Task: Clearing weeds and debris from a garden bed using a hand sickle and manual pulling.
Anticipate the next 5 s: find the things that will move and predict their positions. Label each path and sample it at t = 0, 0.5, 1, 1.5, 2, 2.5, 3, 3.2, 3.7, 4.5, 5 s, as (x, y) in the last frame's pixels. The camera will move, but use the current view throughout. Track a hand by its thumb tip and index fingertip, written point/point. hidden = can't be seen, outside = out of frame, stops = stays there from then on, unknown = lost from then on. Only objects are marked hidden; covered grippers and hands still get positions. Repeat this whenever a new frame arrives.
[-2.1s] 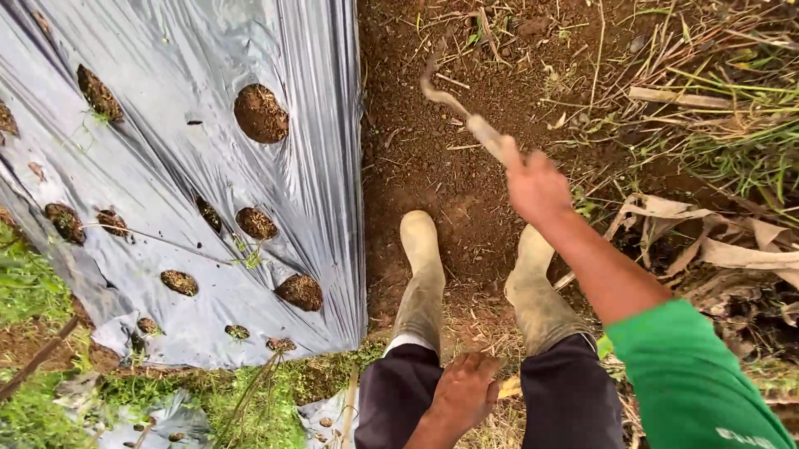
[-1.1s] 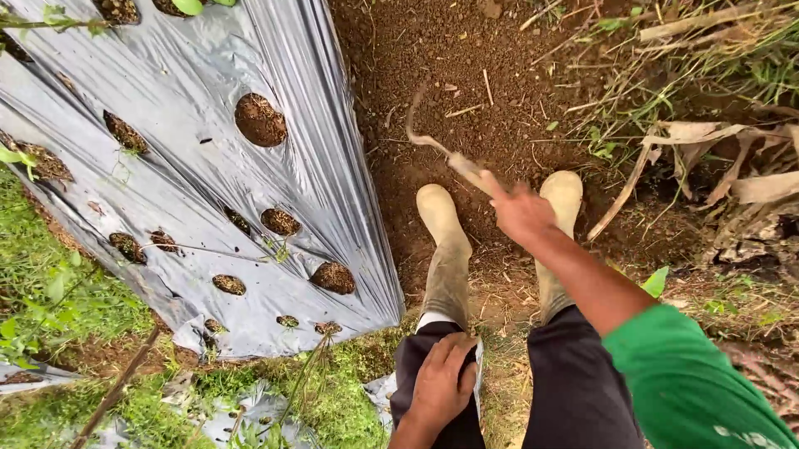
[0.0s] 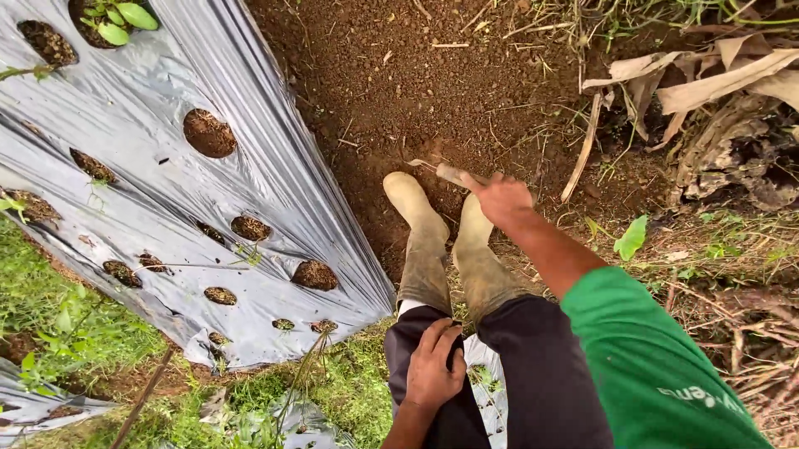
hand sickle with wooden handle: (444, 172) (572, 113) (352, 32) (563, 39) outside outside outside outside outside outside outside
left hand: (458, 350)/(460, 329) (457, 336)/(455, 310) (393, 283)/(393, 257) (372, 269)/(379, 245) (356, 224)/(357, 199) (311, 160)/(311, 135) (221, 51)/(229, 30) (215, 47)/(226, 29) (209, 42)/(227, 33) (240, 23)/(250, 14) (257, 4)/outside
right hand: (493, 197)/(463, 175) (633, 158)/(606, 126) (401, 65)/(368, 26) (602, 108)/(608, 66) outside outside outside outside outside outside outside

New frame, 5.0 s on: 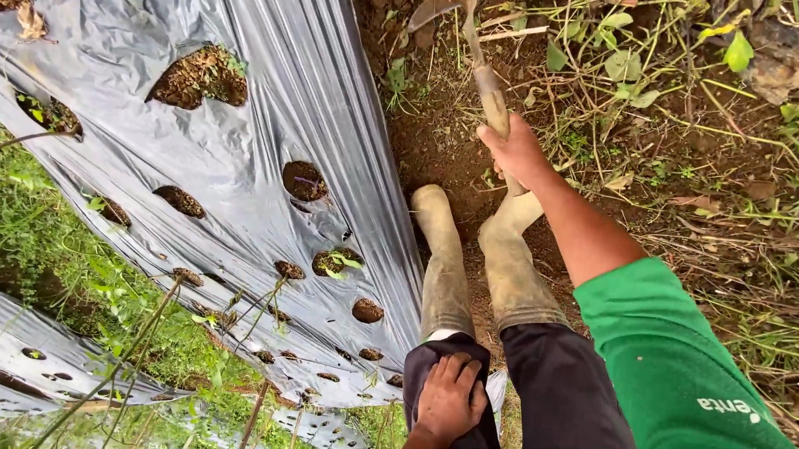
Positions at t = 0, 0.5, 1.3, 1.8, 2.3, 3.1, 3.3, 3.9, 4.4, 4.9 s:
hand sickle with wooden handle: (484, 79) (505, 63) (503, 71) (663, 21) outside hidden hidden (532, 159) (734, 149) (630, 155)
left hand: (481, 386)/(479, 362) (492, 382)/(491, 358) (485, 385)/(485, 358) (479, 377)/(479, 354) (477, 374)/(477, 351) (473, 370)/(473, 348) (473, 368)/(471, 346) (471, 370)/(471, 348) stops
right hand: (480, 129)/(488, 130) (529, 125)/(535, 114) (534, 130)/(542, 120) (747, 93)/(758, 61) outside unknown

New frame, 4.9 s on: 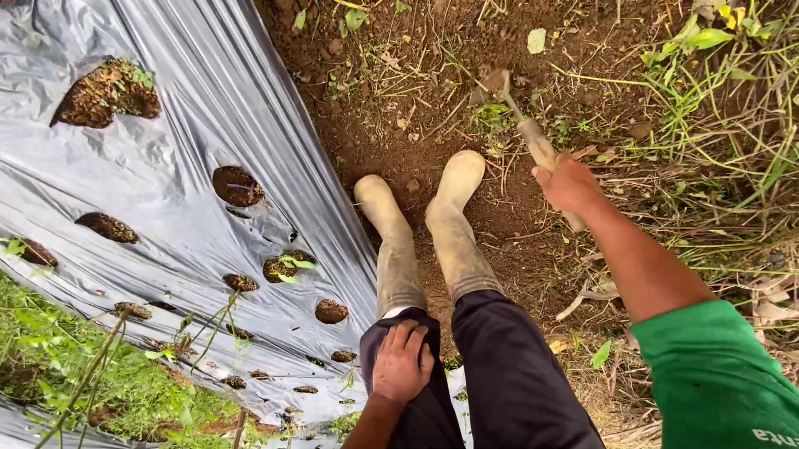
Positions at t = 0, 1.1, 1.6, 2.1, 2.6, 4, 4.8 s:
hand sickle with wooden handle: (527, 127) (514, 133) (509, 151) (547, 159) (561, 169) (653, 186) (527, 204)
left hand: (427, 350)/(425, 329) (416, 356)/(417, 335) (406, 367)/(407, 347) (414, 371)/(415, 351) (423, 371)/(423, 352) stops
right hand: (538, 171)/(552, 168) (536, 169)/(550, 164) (526, 184)/(540, 183) (554, 207)/(569, 202) (564, 218)/(576, 219) (604, 236)/(613, 236) (540, 239)/(551, 235)

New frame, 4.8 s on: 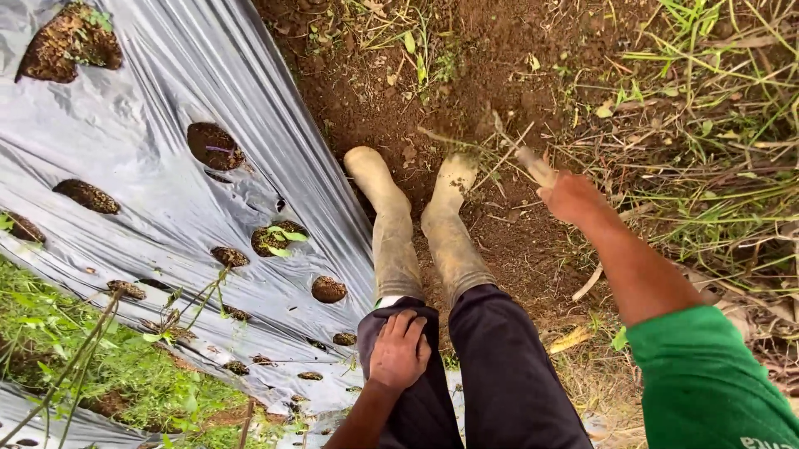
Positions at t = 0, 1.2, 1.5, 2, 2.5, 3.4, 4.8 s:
hand sickle with wooden handle: (524, 155) (542, 151) (538, 109) (570, 128) (539, 189) (561, 245) (434, 95)
left hand: (424, 338)/(424, 319) (431, 337)/(431, 318) (430, 337)/(430, 317) (429, 337)/(429, 317) (429, 339)/(429, 319) (424, 339)/(425, 318) (405, 337)/(408, 314)
right hand: (541, 190)/(553, 188) (572, 184)/(586, 175) (561, 156)/(576, 146) (573, 181)/(588, 182) (555, 220)/(574, 216) (615, 266)/(606, 253) (456, 97)/(476, 82)

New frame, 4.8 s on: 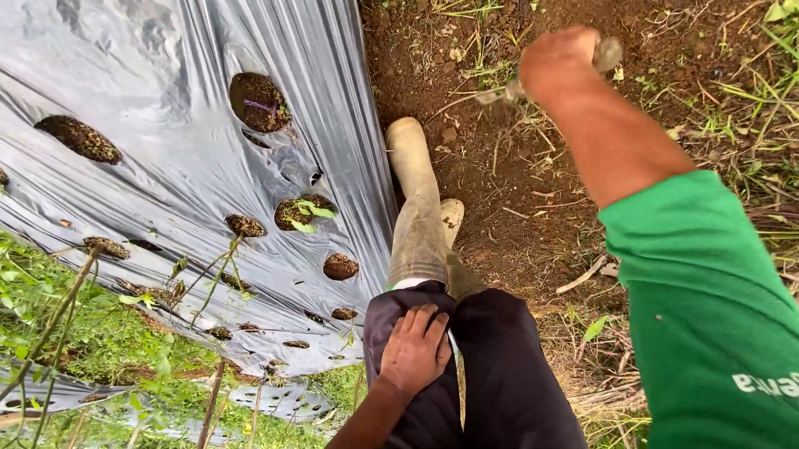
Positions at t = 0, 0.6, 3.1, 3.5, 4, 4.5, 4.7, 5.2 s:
hand sickle with wooden handle: (514, 91) (522, 143) outside (493, 123) (675, 105) (719, 58) (745, 31) outside
left hand: (442, 336)/(446, 313) (457, 333)/(457, 308) (480, 318)/(473, 295) (476, 320)/(471, 298) (471, 319)/(465, 296) (475, 312)/(470, 289) (500, 319)/(499, 289) (508, 256)/(511, 220)
right hand: (539, 99)/(566, 87) (565, 167)/(574, 143) outside (550, 149)/(548, 125) (721, 160)/(747, 159) unknown

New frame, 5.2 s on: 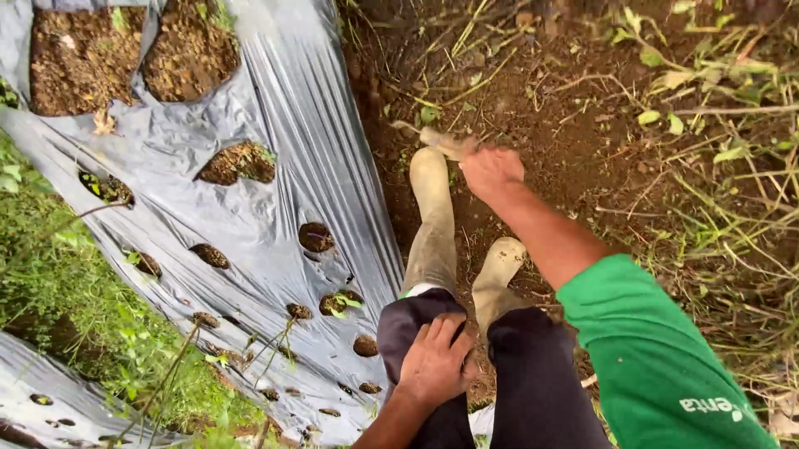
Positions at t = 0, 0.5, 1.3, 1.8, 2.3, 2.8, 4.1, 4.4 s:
hand sickle with wooden handle: (431, 137) (685, 45) (503, 32) (494, 47) (626, 1) hidden outside outside
left hand: (471, 353)/(474, 327) (450, 340)/(457, 316) (456, 315)/(461, 287) (461, 314)/(463, 291) (454, 306)/(456, 284) (459, 299)/(460, 275) (458, 243)/(457, 215) (458, 186)/(458, 152)
right hand: (467, 161)/(472, 134) (691, 114)/(728, 115) (551, 90)/(550, 41) (536, 83)/(550, 57) (681, 48)/(694, 8) unknown

